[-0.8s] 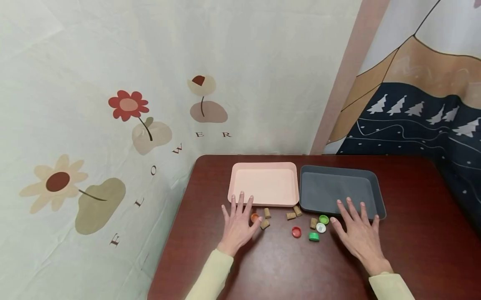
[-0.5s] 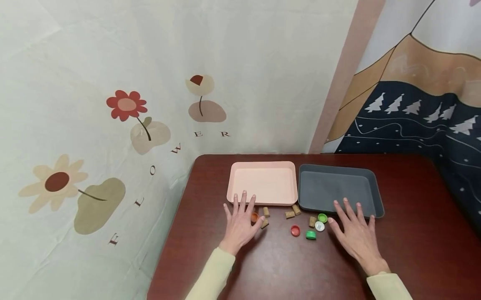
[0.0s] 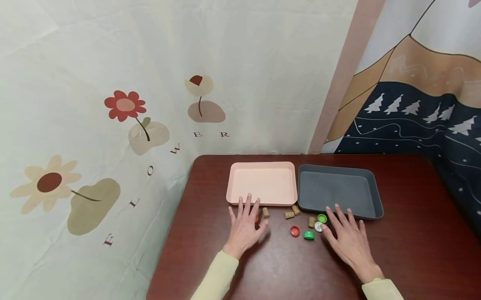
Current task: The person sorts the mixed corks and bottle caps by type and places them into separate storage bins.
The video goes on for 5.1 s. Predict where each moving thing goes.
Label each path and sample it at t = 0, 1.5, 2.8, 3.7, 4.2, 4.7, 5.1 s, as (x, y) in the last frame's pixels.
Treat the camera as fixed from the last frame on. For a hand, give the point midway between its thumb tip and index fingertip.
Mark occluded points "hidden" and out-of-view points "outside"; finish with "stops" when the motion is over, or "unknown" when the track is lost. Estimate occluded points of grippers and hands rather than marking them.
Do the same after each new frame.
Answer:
dark green bottle cap: (309, 236) (310, 236) (330, 209) (312, 191) stops
left hand: (256, 211) (266, 217) (300, 217) stops
right hand: (319, 218) (303, 237) (324, 211) (307, 192) (304, 190) (309, 191) (315, 201)

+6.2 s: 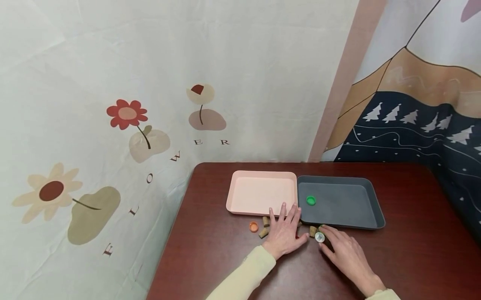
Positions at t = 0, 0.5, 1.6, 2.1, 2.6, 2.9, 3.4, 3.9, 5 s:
white bottle cap: (319, 238) (319, 238) (319, 240) (318, 241) (318, 243) (320, 240) (323, 231) (323, 218) (329, 198)
right hand: (314, 239) (312, 241) (313, 246) (312, 246) (313, 246) (313, 243) (315, 235) (316, 221) (323, 198)

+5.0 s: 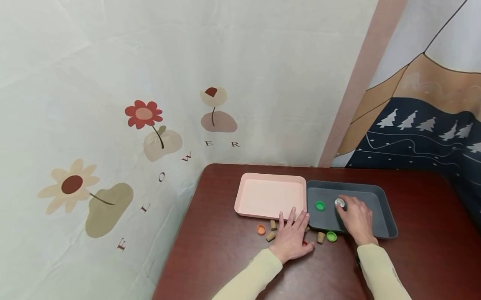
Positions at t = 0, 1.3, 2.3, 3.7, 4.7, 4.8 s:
right hand: (333, 203) (329, 213) (333, 236) (323, 246) stops

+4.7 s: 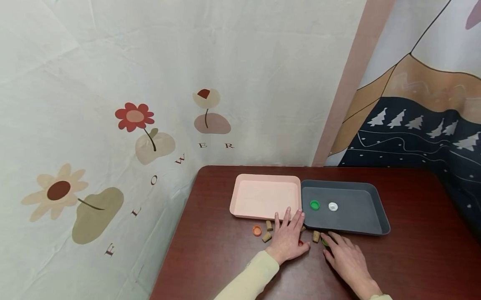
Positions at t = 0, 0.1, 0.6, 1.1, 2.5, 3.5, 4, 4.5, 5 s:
lime green bottle cap: (325, 242) (325, 242) (327, 245) (329, 240) (333, 213) (326, 213) stops
right hand: (318, 246) (318, 247) (321, 249) (321, 241) (325, 213) (319, 213) (321, 212) (325, 218) (318, 226)

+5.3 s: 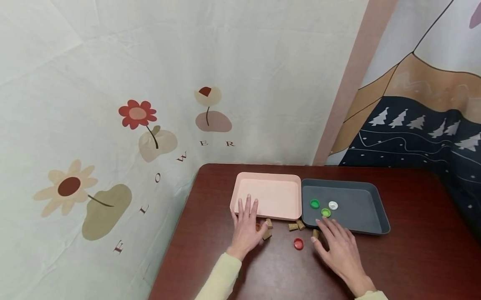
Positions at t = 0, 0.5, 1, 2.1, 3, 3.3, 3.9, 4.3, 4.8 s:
red bottle cap: (298, 243) (298, 243) (298, 243) (297, 245) (313, 230) (321, 227) (339, 218) (347, 212) (345, 213)
left hand: (256, 212) (247, 215) (246, 218) (247, 219) (250, 217) (267, 218) (296, 232) (301, 236) unknown
right hand: (309, 231) (293, 241) (287, 245) (290, 246) (306, 233) (314, 229) (333, 219) (340, 213) (338, 212)

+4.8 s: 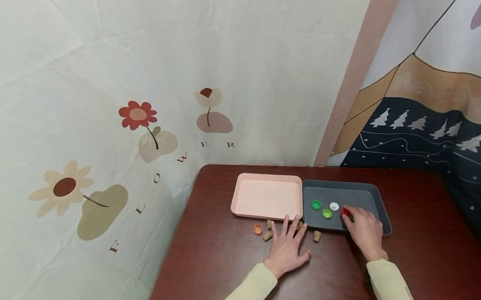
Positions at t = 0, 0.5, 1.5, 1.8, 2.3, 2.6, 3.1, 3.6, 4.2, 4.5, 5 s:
orange bottle cap: (258, 229) (258, 229) (258, 229) (258, 229) (258, 229) (258, 230) (260, 231) (259, 231) (278, 224) (295, 222) (312, 221)
right hand: (339, 214) (339, 213) (347, 211) (361, 215) (373, 217) (373, 219) stops

